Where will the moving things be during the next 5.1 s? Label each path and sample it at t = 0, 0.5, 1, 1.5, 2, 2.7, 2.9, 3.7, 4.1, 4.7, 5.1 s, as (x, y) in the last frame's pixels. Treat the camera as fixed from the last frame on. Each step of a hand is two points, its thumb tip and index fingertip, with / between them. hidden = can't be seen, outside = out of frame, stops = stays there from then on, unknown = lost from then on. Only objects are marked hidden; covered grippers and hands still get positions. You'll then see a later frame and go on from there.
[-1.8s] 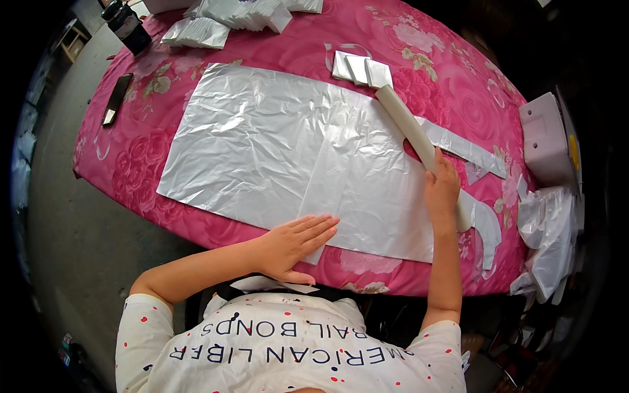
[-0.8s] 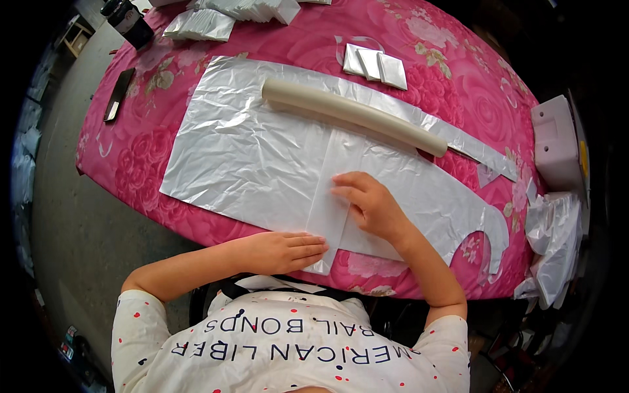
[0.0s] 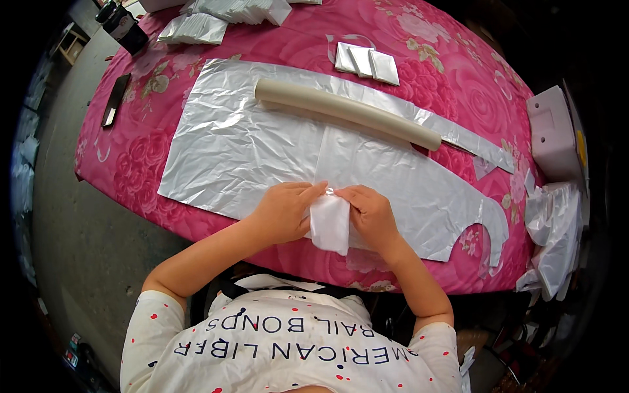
white plastic apron: (330, 208) (337, 164) (339, 164) (330, 186) (331, 161) (345, 168) (342, 170) hidden hidden (399, 70) (399, 71)
left hand: (315, 214)/(325, 185) (332, 212)/(333, 169) (320, 191)/(333, 160) (307, 211)/(330, 193) (319, 171)/(307, 138) (342, 191)/(340, 148) (350, 203)/(338, 147) (254, 269)/(264, 267) (253, 275)/(255, 267) (271, 263)/(271, 237) (278, 244)/(280, 213)
right hand: (346, 202)/(340, 193) (342, 178)/(348, 176) (356, 172)/(343, 153) (346, 203)/(334, 194) (344, 166)/(347, 179) (344, 167)/(349, 180) (343, 172)/(350, 181) (250, 223)/(261, 173) (240, 285)/(231, 258) (399, 75)/(405, 81) (411, 144)/(416, 131)

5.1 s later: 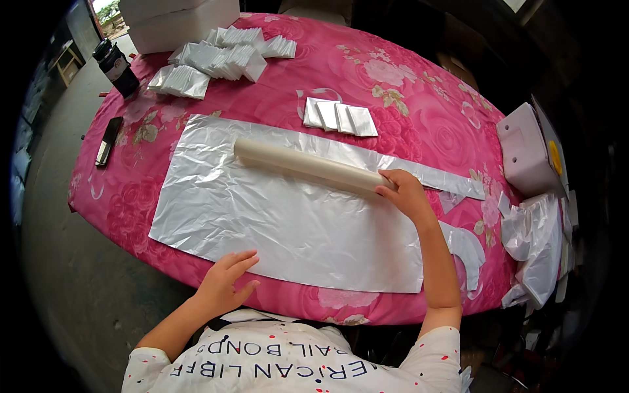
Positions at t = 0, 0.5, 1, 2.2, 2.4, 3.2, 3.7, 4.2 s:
cream plastic tube: (316, 166) (332, 216) (351, 226) (355, 237) stops
white plastic apron: (290, 206) (290, 206) (353, 213) (305, 200) (305, 201) (301, 201) stops
left hand: (257, 285)/(257, 258) (345, 271)/(346, 227) (357, 282)/(363, 239) (318, 245)/(333, 221) (338, 249)/(347, 220) (335, 250)/(342, 218) (334, 252)/(342, 222) (338, 240)/(346, 210)
right hand: (376, 189)/(382, 175) (374, 270)/(384, 245) (466, 257)/(469, 255) (333, 319)/(346, 318) (333, 319)/(345, 320) (409, 163)/(394, 161) (371, 127)/(354, 132) (239, 224)/(242, 192)

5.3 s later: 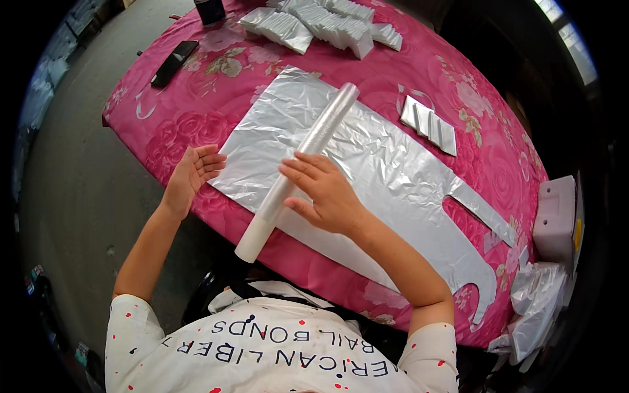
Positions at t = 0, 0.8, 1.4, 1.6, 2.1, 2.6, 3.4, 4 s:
cream plastic tube: (299, 167) (278, 155) (347, 219) (327, 242) (317, 246) (271, 277) (373, 231) (387, 223)
white plastic apron: (307, 152) (287, 136) (365, 207) (353, 228) (341, 237) (420, 216) (382, 200) (378, 198)
left hand: (192, 144)/(219, 147) (215, 226)/(269, 225) (307, 260)/(306, 256) (287, 282)/(290, 278) (282, 290)/(285, 280) (220, 308)/(234, 294) (329, 268)/(352, 245) (347, 298)/(360, 257)
right hand: (280, 211)/(276, 175) (280, 119)/(282, 109) (387, 174)/(388, 165) (424, 182)/(425, 175) (401, 203)/(399, 207) (472, 201)/(471, 206) (430, 171)/(430, 171) (392, 238)/(398, 211)

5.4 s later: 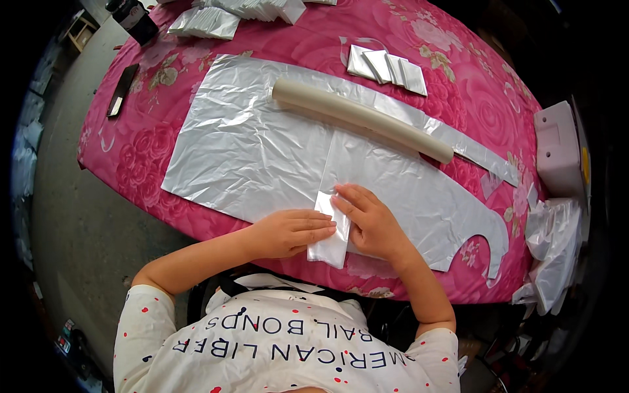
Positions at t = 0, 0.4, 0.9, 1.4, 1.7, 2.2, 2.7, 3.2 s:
white plastic apron: (332, 211) (336, 210) (348, 160) (348, 158) (346, 178) (345, 166) stops
left hand: (309, 244)/(331, 229) (317, 213)/(334, 188) (338, 213)/(344, 171) (327, 189)/(341, 160) (323, 207)/(344, 189) (327, 186)/(325, 156) (344, 185)/(342, 141) (357, 201)/(343, 143)
right hand: (356, 217)/(337, 199) (351, 206)/(348, 194) (354, 176)/(357, 184) (363, 179)/(349, 158) (358, 191)/(348, 180) (356, 176)/(356, 181) (354, 167)/(360, 180) (369, 189)/(382, 171)

